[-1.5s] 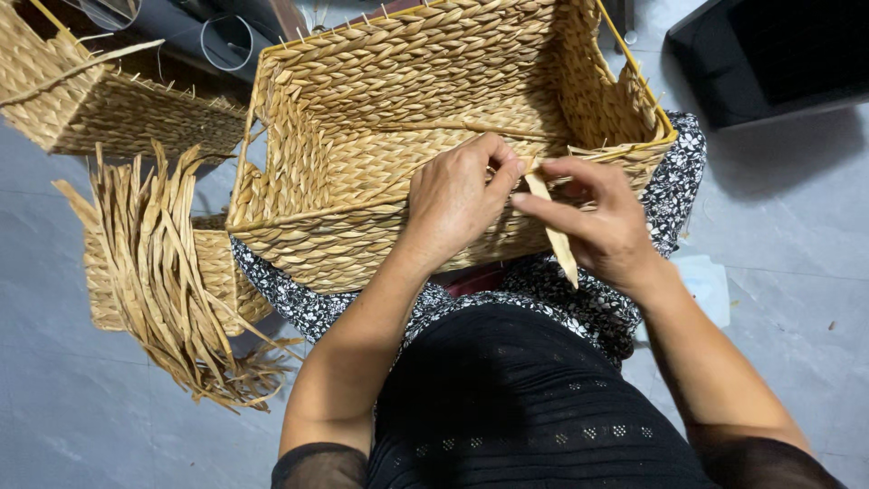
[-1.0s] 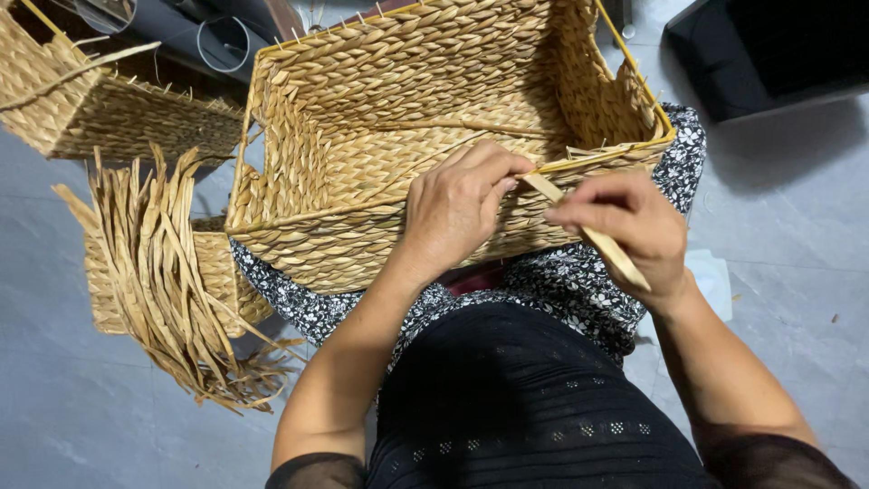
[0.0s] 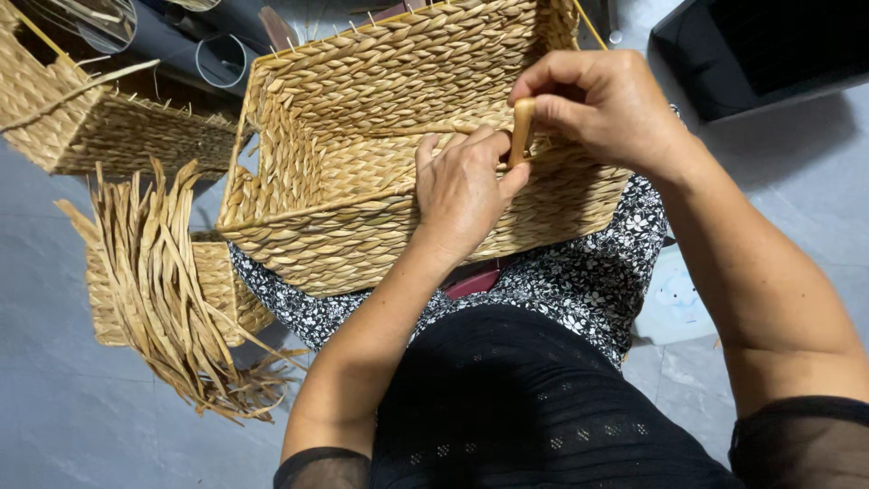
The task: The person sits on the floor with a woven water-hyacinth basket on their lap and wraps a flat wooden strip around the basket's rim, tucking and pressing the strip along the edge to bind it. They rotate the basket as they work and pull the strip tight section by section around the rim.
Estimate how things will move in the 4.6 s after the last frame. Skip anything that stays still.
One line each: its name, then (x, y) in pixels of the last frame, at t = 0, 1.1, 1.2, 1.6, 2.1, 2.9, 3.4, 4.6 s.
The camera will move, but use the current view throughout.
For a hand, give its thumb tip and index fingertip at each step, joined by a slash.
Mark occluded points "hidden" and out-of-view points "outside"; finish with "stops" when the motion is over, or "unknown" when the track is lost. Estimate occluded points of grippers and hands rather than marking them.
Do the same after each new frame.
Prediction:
short flat tan binding strip: (521, 126) (529, 134) (526, 142) (575, 192) (528, 104) (534, 136) (530, 140) (534, 145)
left hand: (528, 170)/(511, 159) (514, 153)/(504, 157) (515, 154)/(502, 158) (512, 176)/(515, 165) (521, 165)/(514, 161) (535, 173)/(520, 158) (531, 175)/(507, 157) (528, 163)/(517, 158)
right hand: (528, 102)/(520, 91) (546, 177)/(545, 162) (546, 180)/(549, 171) (617, 225)/(616, 224) (563, 79)/(554, 60) (541, 116)/(529, 110) (534, 129)/(527, 123) (560, 147)/(547, 125)

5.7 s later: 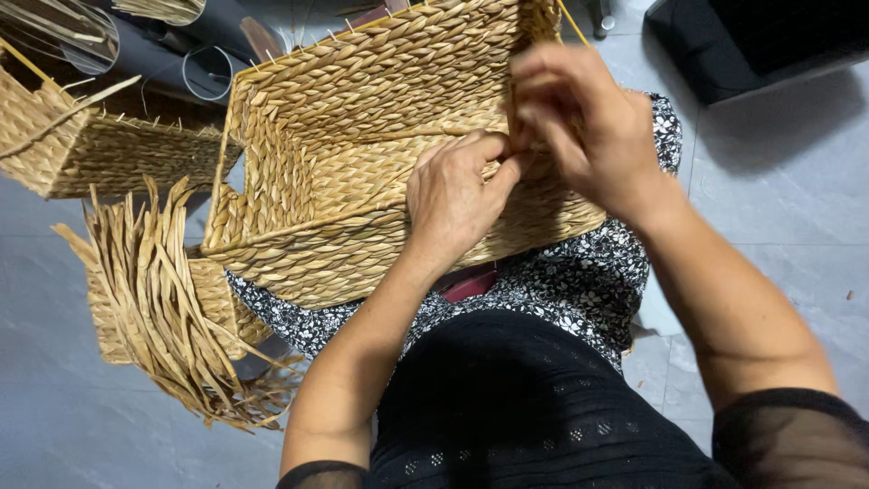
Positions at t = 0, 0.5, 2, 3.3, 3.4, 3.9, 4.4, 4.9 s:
short flat tan binding strip: (513, 115) (525, 130) (530, 147) (529, 126) (526, 127) (530, 145) (531, 153) (531, 158)
left hand: (519, 164)/(510, 157) (539, 166)/(527, 145) (519, 152)/(506, 168) (532, 155)/(519, 161) (530, 152)/(527, 156) (537, 170)/(518, 162) (539, 172)/(513, 152) (535, 170)/(519, 155)
right hand: (537, 107)/(529, 78) (537, 116)/(528, 97) (552, 178)/(551, 160) (540, 105)/(543, 93) (553, 124)/(538, 107) (539, 138)/(530, 122) (534, 146)/(529, 131) (545, 153)/(537, 142)

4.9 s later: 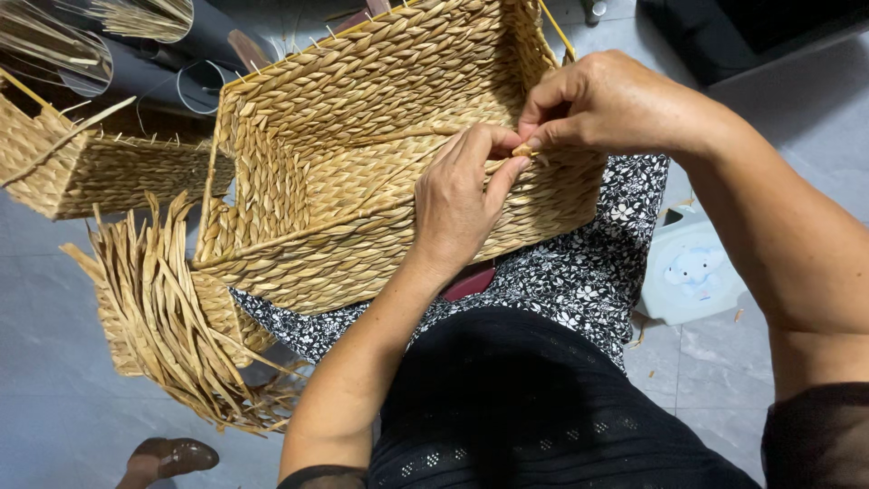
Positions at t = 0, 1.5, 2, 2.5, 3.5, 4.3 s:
short flat tan binding strip: (521, 149) (523, 141) (522, 128) (526, 136) (533, 154) (534, 149)
left hand: (526, 161)/(508, 148) (530, 153)/(512, 147) (525, 137)/(516, 147) (536, 150)/(525, 142) (535, 162)/(519, 138) (525, 153)/(519, 149)
right hand: (536, 144)/(527, 133) (534, 124)/(535, 114) (545, 111)/(519, 101) (540, 129)/(528, 113) (547, 144)/(542, 134) (543, 159)/(551, 149)

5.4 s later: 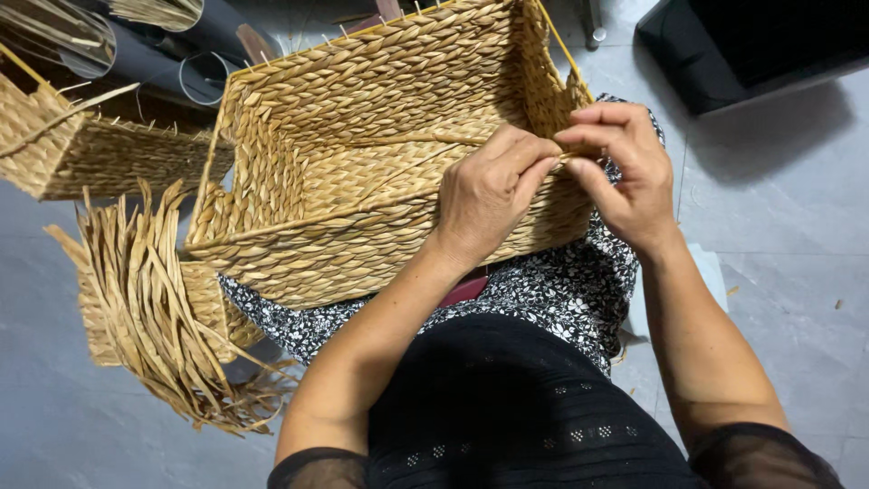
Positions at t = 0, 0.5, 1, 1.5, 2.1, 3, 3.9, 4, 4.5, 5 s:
short flat tan binding strip: (561, 153) (548, 158) (555, 155) (583, 226) (601, 255) hidden hidden hidden hidden hidden
long flat tan binding strip: (414, 170) (414, 170) (414, 170) (414, 170) (478, 138) (168, 236) (586, 129) (586, 143) (626, 196) (617, 179)
left hand: (552, 161)/(553, 151) (533, 168)/(537, 156) (541, 166)/(534, 155) (537, 264)/(557, 224) (486, 127)/(509, 110) outside (563, 143)/(564, 134) (555, 150)/(557, 142) (525, 163)/(533, 127) (548, 147)/(539, 145)
right hand: (572, 156)/(574, 135) (552, 162)/(560, 158) (578, 152)/(581, 153) (614, 227)/(621, 228) (611, 262)/(620, 262) (571, 124)/(584, 129) (620, 113)/(624, 104) (611, 146)/(616, 128) (737, 140)/(728, 134) (624, 166)/(634, 162)

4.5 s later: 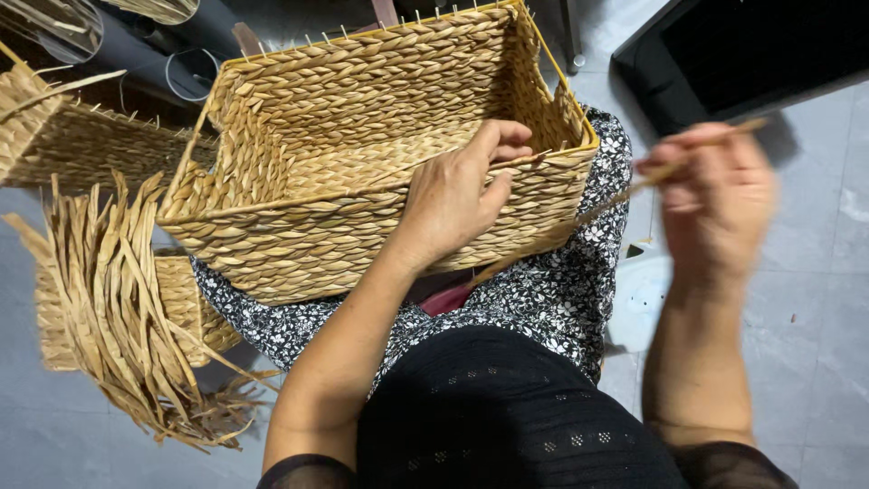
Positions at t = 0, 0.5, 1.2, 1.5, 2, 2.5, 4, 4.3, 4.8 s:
long flat tan binding strip: (604, 206) (596, 189) (593, 170) (594, 164) (588, 155) (622, 200) hidden (556, 81) (556, 78)
left hand: (511, 171)/(519, 138) (533, 157)/(523, 154) (527, 161)/(526, 157) (535, 154)/(525, 155) (533, 153)/(528, 155) (530, 149)/(523, 153) (532, 158)/(515, 164) stops
right hand: (703, 157)/(696, 151) (603, 178)/(611, 175) (562, 162)/(573, 150) (553, 179)/(561, 163) (570, 171)/(590, 138) (666, 223)/(639, 203) unknown

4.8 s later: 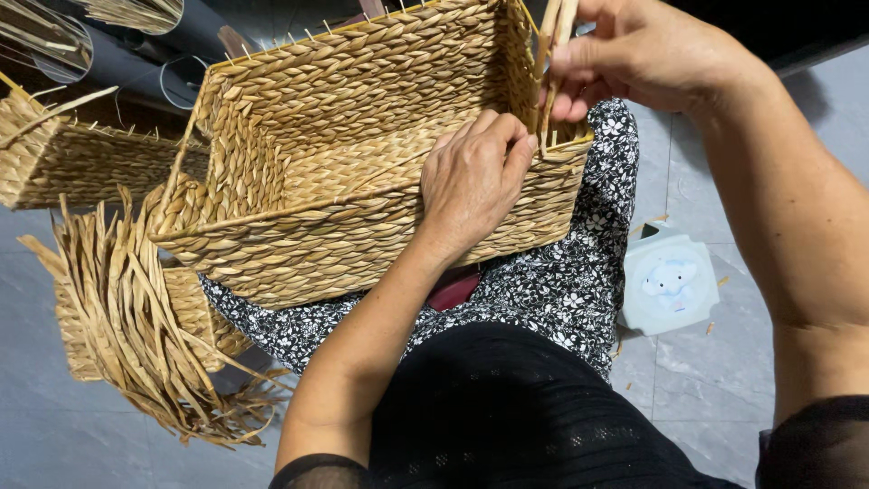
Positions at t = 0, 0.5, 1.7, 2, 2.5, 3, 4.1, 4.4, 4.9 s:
long flat tan binding strip: (554, 54) (559, 60) (527, 98) (551, 169) (641, 284) (713, 158) (570, 69) (555, 80) (544, 81)
left hand: (533, 140)/(516, 147) (542, 164)/(522, 156) (532, 147)/(520, 152) (534, 146)/(518, 154) (535, 144)/(519, 149) (536, 167)/(537, 156) (535, 157)/(526, 152) (543, 170)/(525, 162) (538, 172)/(516, 144)
right hand: (551, 52)/(535, 49) (545, 62)/(543, 52) (563, 157)/(564, 137) (603, 242)/(610, 244) (578, 257)/(572, 237) (837, 165)/(763, 163) outside/(554, 7) (533, 19)/(528, 41) (524, 44)/(521, 76)

